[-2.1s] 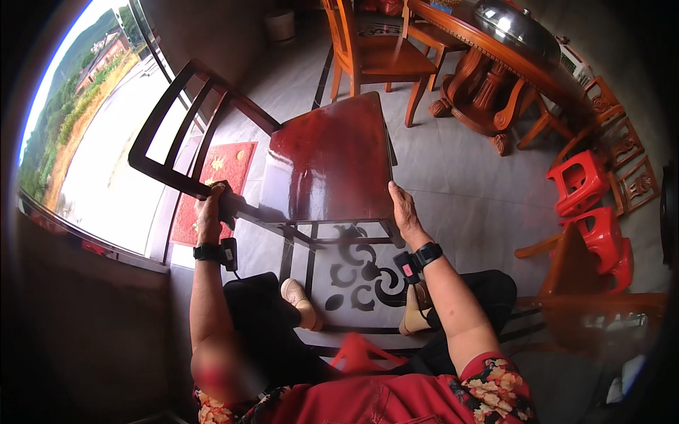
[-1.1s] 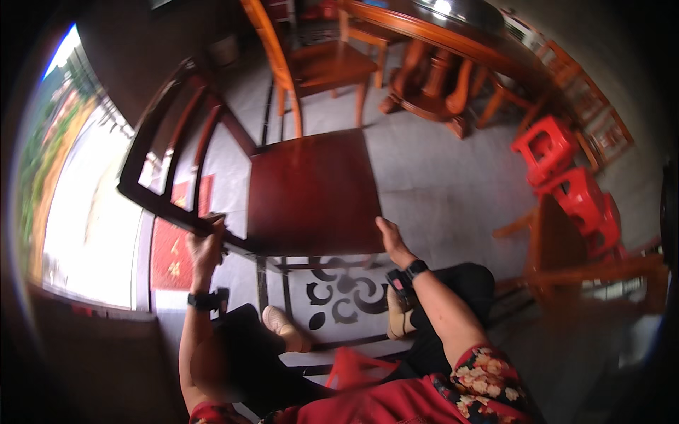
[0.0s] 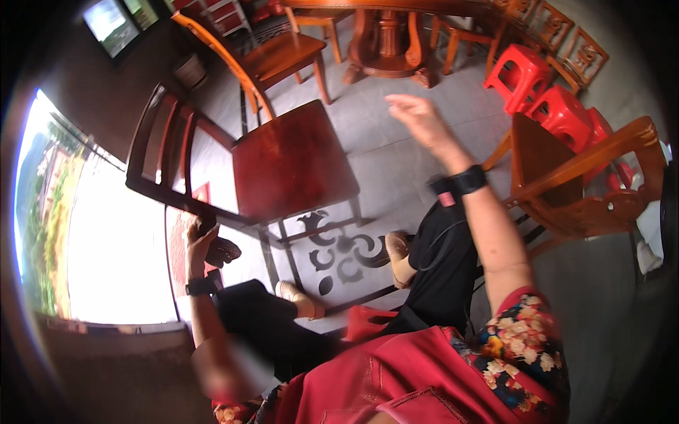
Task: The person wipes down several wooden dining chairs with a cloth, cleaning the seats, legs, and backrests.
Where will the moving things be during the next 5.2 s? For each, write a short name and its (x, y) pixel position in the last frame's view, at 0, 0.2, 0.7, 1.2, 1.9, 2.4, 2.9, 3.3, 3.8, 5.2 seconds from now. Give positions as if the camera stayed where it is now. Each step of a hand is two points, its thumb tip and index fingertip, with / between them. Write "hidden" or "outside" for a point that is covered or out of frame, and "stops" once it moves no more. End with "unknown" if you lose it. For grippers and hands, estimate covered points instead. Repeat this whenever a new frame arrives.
gray-brown cleaning cloth: (220, 246) (210, 253) (210, 232) (228, 242) (467, 176) (474, 168) (463, 186) (475, 193) (520, 186) (509, 164)
left hand: (219, 225)/(216, 226) (207, 227)/(205, 227) (192, 206)/(192, 207) (213, 215)/(208, 210) (448, 160)/(459, 122) (459, 137)/(465, 138) (468, 177)/(469, 174) (476, 184)/(478, 181) (521, 191)/(519, 185) (511, 168)/(511, 157)
right hand: (393, 110)/(387, 101) (470, 78)/(457, 69) (493, 150)/(481, 144) (498, 193)/(490, 185) (473, 177)/(468, 149) (478, 163)/(484, 138) (569, 176)/(589, 176) (547, 165)/(558, 165) (538, 176)/(544, 177) (561, 206)/(563, 203)

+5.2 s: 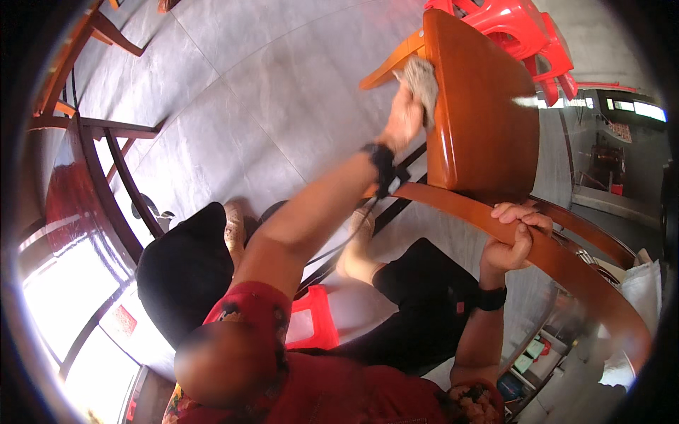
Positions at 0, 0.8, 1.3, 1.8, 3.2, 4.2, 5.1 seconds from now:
gray-brown cleaning cloth: (420, 85) (465, 192) (397, 185) (368, 193) (388, 68) (417, 76) (366, 77)
left hand: (424, 94)/(424, 72) (451, 219)/(459, 194) (403, 193)/(406, 181) (371, 194)/(372, 186) (384, 68)/(392, 66) (416, 81)/(419, 69) (372, 85)/(369, 88)
right hand: (522, 223)/(528, 217) (521, 217)/(529, 213) (525, 218)/(528, 213) (530, 230)/(530, 224) (523, 238)/(527, 232) (522, 245)/(531, 232) (521, 241)/(531, 226)

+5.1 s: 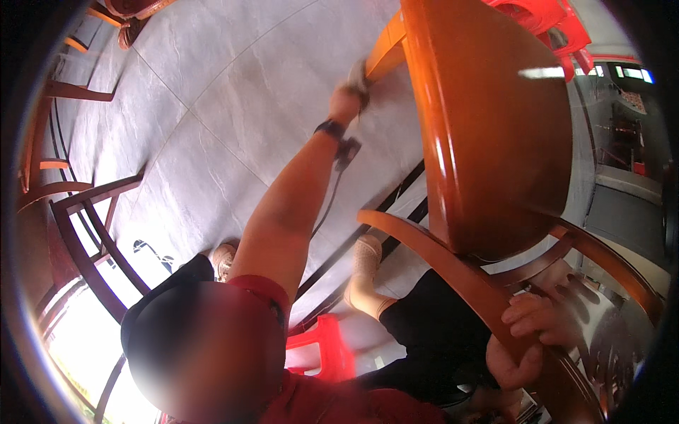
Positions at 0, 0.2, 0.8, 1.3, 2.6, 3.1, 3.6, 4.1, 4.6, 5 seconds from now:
gray-brown cleaning cloth: (358, 83) (382, 127) (416, 149) (356, 330) (539, 242) (537, 227) (551, 223) (437, 223) (495, 215) (526, 211)
left hand: (365, 91)/(363, 95) (364, 111)/(370, 116) (421, 179)/(419, 190) (372, 318)/(352, 304) (183, 408)/(186, 390) (204, 370)/(212, 330) (210, 364)/(218, 329) (234, 357)/(243, 322) (203, 363)/(209, 332) (214, 364)/(221, 331)
right hand: (530, 348)/(548, 330) (532, 346)/(544, 329) (530, 296)/(542, 302) (491, 293)/(515, 249) (553, 257)/(539, 229) (535, 226)/(526, 220) (547, 222)/(543, 218) (416, 229)/(434, 220) (489, 222)/(498, 215) (518, 215)/(514, 213)

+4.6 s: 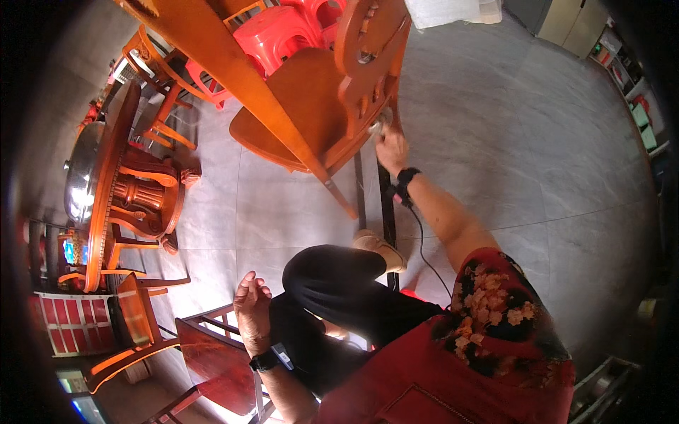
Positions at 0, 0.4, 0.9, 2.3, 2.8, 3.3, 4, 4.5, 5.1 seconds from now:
gray-brown cleaning cloth: (380, 127) (395, 101) (338, 175) (343, 154) (354, 132) (329, 129) (396, 44) (357, 129) (366, 113)
left hand: (251, 284)/(253, 272) (255, 282)/(258, 270) (267, 272)/(267, 259) (272, 274)/(274, 263) (278, 275)/(281, 262) (275, 279)/(278, 267) (276, 279)/(279, 268) (283, 276)/(287, 265) (283, 275)/(287, 264)
right hand: (381, 134)/(384, 125) (393, 109)/(395, 111) (338, 178)/(339, 177) (341, 161)/(334, 149) (329, 160)/(334, 142) (327, 150)/(304, 129) (375, 65)/(401, 20) (364, 131)/(367, 100) (354, 128)/(364, 96)

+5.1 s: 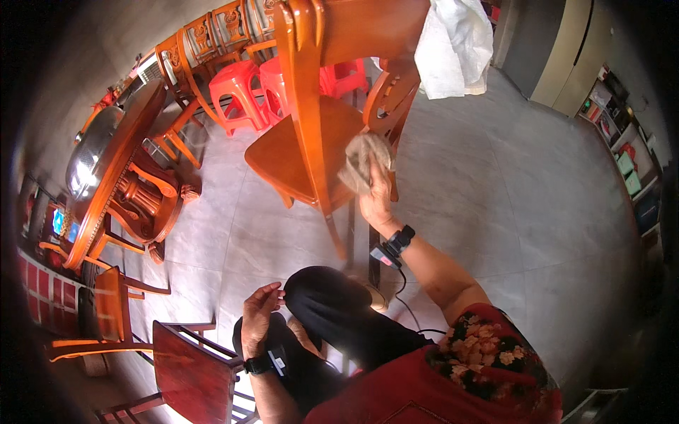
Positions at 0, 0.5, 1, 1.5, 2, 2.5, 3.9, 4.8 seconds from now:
gray-brown cleaning cloth: (366, 161) (381, 135) (378, 135) (376, 142) (379, 134) (375, 131) (402, 115) (391, 127)
right hand: (356, 172)/(366, 147) (369, 137)/(382, 116) (366, 140)/(373, 122) (378, 129)/(375, 119) (371, 134)/(372, 120) (373, 135)/(368, 123) (414, 98)/(412, 94) (400, 117)/(414, 101)

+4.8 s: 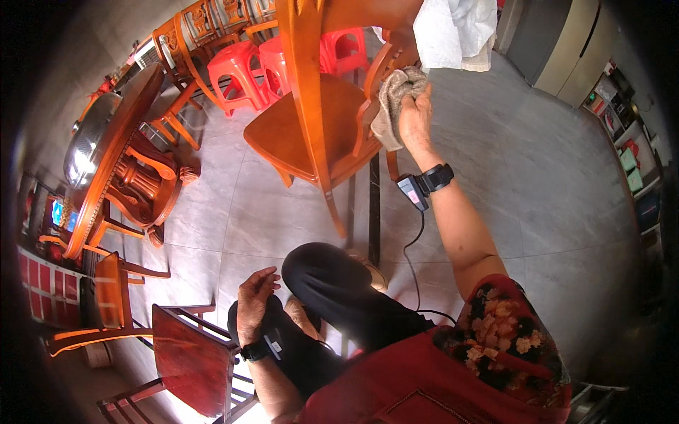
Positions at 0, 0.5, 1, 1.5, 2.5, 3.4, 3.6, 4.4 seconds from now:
gray-brown cleaning cloth: (397, 103) (398, 101) (397, 99) (399, 99) (382, 108) (392, 81) (398, 101) (379, 83)
right hand: (406, 93)/(420, 78) (407, 102)/(418, 81) (412, 94)/(414, 78) (413, 89)/(416, 77) (392, 116)/(395, 90) (410, 84)/(422, 47) (421, 100)/(432, 65) (402, 87)/(404, 42)

